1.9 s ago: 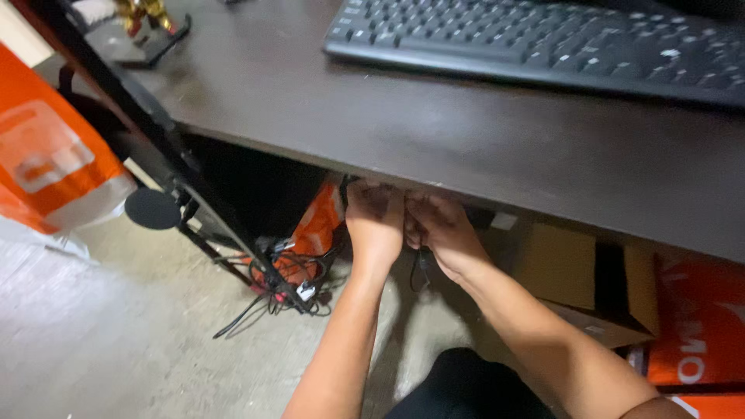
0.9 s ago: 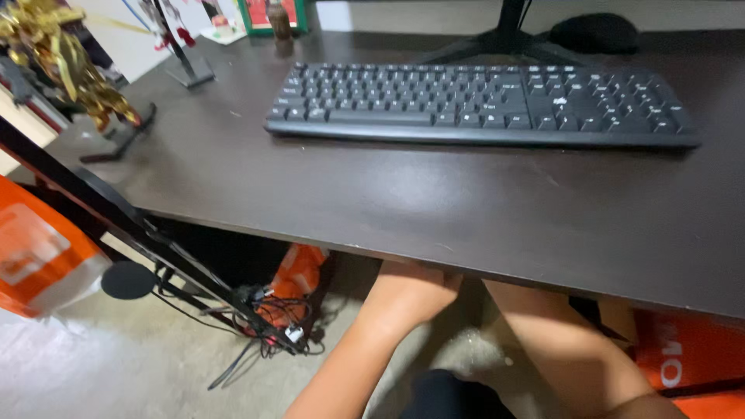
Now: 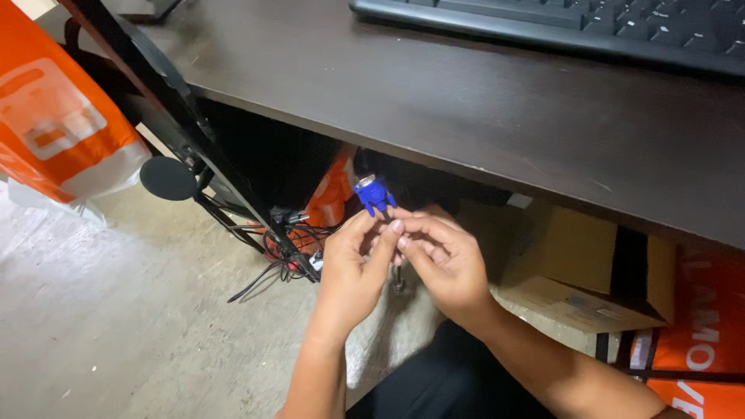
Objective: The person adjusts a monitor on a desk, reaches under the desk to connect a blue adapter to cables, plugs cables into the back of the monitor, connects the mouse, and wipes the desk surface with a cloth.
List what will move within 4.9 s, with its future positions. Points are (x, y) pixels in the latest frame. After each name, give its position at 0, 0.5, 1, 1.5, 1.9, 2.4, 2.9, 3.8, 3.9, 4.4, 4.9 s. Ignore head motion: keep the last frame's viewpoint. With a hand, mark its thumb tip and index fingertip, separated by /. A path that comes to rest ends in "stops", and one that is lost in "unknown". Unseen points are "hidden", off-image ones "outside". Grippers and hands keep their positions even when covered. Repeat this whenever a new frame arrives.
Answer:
VGA cable with blue connector: (374, 194) (369, 187) (439, 229) (403, 190) (353, 135) outside hidden hidden hidden hidden hidden
left hand: (399, 226)/(406, 218) (397, 214)/(404, 207) (435, 191)/(431, 178) (480, 160)/(472, 146) (464, 161)/(458, 156) (260, 1)/(313, 22) unknown
right hand: (403, 244)/(394, 225) (406, 244)/(397, 217) (454, 192)/(450, 182) (492, 169)/(488, 162) (455, 184)/(447, 174) (322, 60)/(300, 39) unknown

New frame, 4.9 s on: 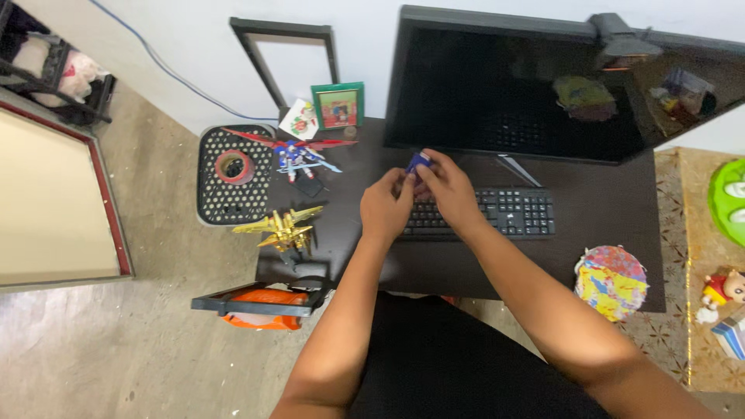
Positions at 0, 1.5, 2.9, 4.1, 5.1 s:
VGA cable with blue connector: (418, 164) (395, 222) (357, 136) (384, 133) (379, 147)
black computer monitor: (536, 91) (536, 91) (536, 91) (552, 133) (590, 101)
left hand: (411, 174)/(406, 177) (392, 234)/(395, 234) (369, 135)/(355, 125) (397, 129)/(402, 126) (387, 149)/(395, 147)
right hand: (423, 168)/(422, 156) (395, 202)/(389, 218) (712, 151)/(698, 144) outside/(735, 132) (482, 65)/outside

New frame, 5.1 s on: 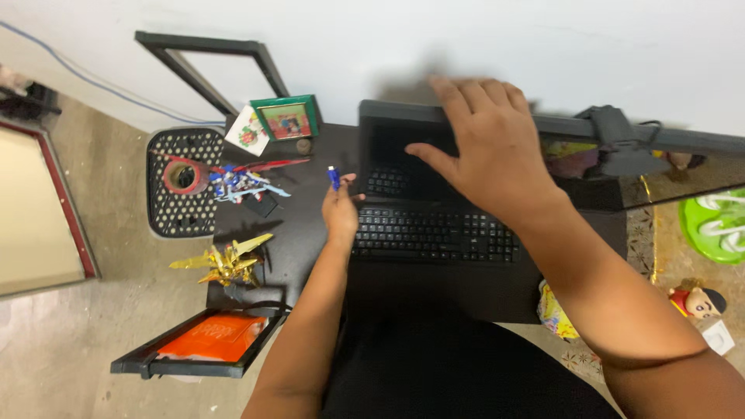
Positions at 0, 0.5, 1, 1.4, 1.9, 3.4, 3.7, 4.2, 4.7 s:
VGA cable with blue connector: (334, 178) (367, 186) (397, 193) (418, 211) (426, 213) (443, 222) stops
black computer monitor: (541, 163) (505, 169) (483, 206) (487, 204) (511, 214) (514, 217) (504, 209) (491, 201) (486, 200)
left hand: (341, 181)/(352, 176) (349, 175)/(361, 185) (391, 189)/(394, 209) (411, 205)/(410, 225) (420, 207)/(412, 227) (442, 215)/(438, 223) (442, 223)/(444, 230) (443, 221)/(444, 231) (451, 222)/(454, 228)
right hand: (401, 145)/(434, 74) (423, 156)/(472, 134) (473, 217)/(505, 182) (493, 258)/(508, 218) (499, 270)/(506, 257) (490, 264)/(500, 269) (482, 250)/(487, 247) (467, 257)/(481, 232) (461, 259)/(475, 232)

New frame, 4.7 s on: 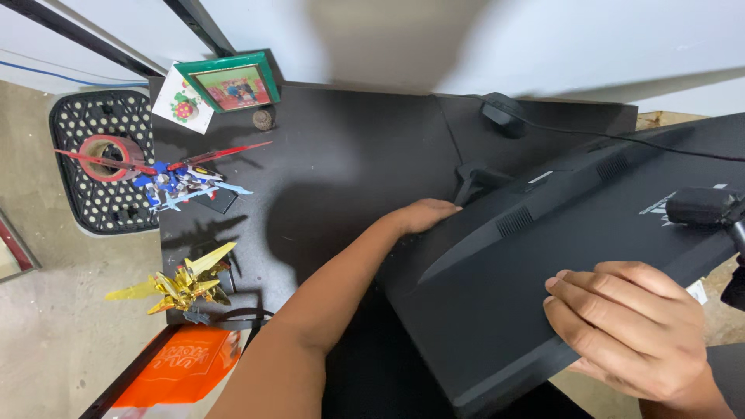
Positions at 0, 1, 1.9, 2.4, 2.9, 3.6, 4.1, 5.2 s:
VGA cable with blue connector: (445, 215) (443, 215) (443, 212) (443, 210) (429, 197) (448, 200) (441, 188) (404, 173)
black computer monitor: (576, 254) (574, 253) (575, 255) (576, 255) (573, 255) (579, 253) (576, 259) (592, 249)
left hand: (459, 208)/(459, 211) (455, 206)/(456, 217) (445, 219)/(458, 217) (435, 221)/(447, 220) (440, 204)/(439, 197) (444, 198)/(446, 200) (434, 186)/(432, 181) (376, 269)/(374, 260)
right hand: (537, 344)/(554, 298) (538, 328)/(550, 297) (542, 339)/(553, 297) (537, 335)/(548, 298) (532, 332)/(546, 301) (567, 369)/(554, 283) (584, 306)/(572, 267) (445, 146)/(430, 142)

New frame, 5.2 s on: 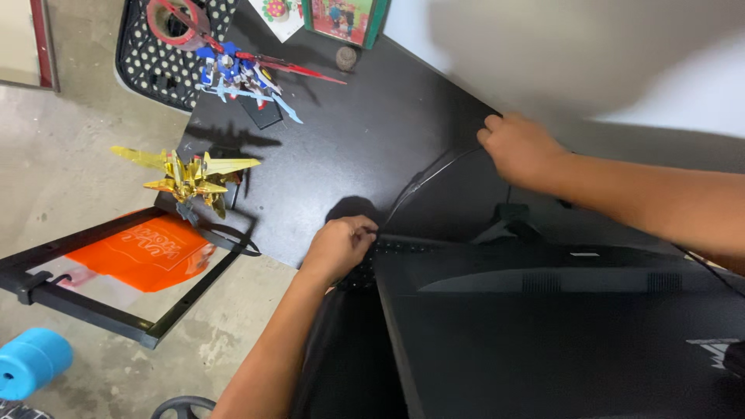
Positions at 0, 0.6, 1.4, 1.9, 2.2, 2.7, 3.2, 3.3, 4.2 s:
VGA cable with blue connector: (448, 161) (464, 229) (478, 227) (470, 234) (466, 233) (464, 235) (463, 237) (463, 238) (434, 211)
left hand: (372, 236)/(373, 227) (400, 223)/(389, 235) (461, 242)/(466, 242) (454, 242)/(449, 225) (463, 245)/(451, 230) (471, 259)/(449, 225) (479, 290)/(460, 221) (482, 288)/(457, 219) (477, 285)/(454, 217)
right hand: (502, 156)/(488, 144) (466, 221)/(462, 222) (479, 215)/(474, 217) (472, 230)/(469, 233) (469, 232)/(467, 237) (466, 226)/(463, 234) (463, 231)/(471, 234) (463, 231)/(468, 237) (462, 234)/(457, 241)

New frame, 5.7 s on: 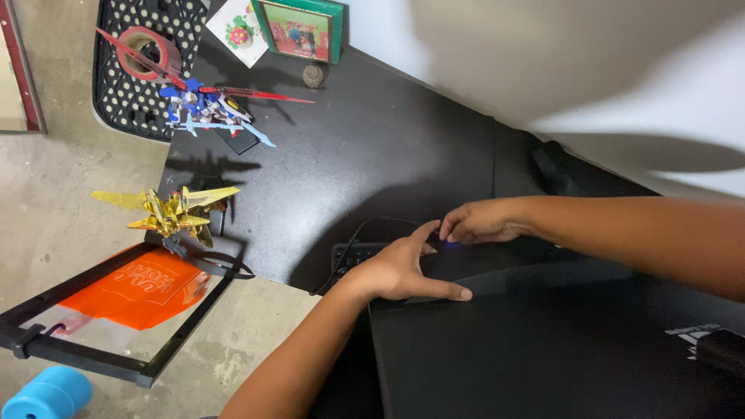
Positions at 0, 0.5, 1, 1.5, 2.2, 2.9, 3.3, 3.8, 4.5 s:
VGA cable with blue connector: (451, 244) (455, 243) (455, 242) (451, 243) (477, 234) (488, 235) (476, 240) (470, 241) (463, 245)
left hand: (459, 301)/(428, 226) (459, 301)/(428, 226) (458, 303)/(429, 227) (457, 302)/(432, 233) (473, 290)/(468, 241) (472, 293)/(475, 239) (472, 295)/(464, 231) (473, 296)/(460, 230) (473, 297)/(454, 228)
right hand: (450, 239)/(444, 241) (461, 242)/(449, 242) (460, 242)/(450, 240) (457, 240)/(448, 239) (475, 230)/(467, 229) (484, 228)/(476, 228) (482, 237)/(473, 236) (478, 240)/(464, 239) (470, 241)/(462, 243)

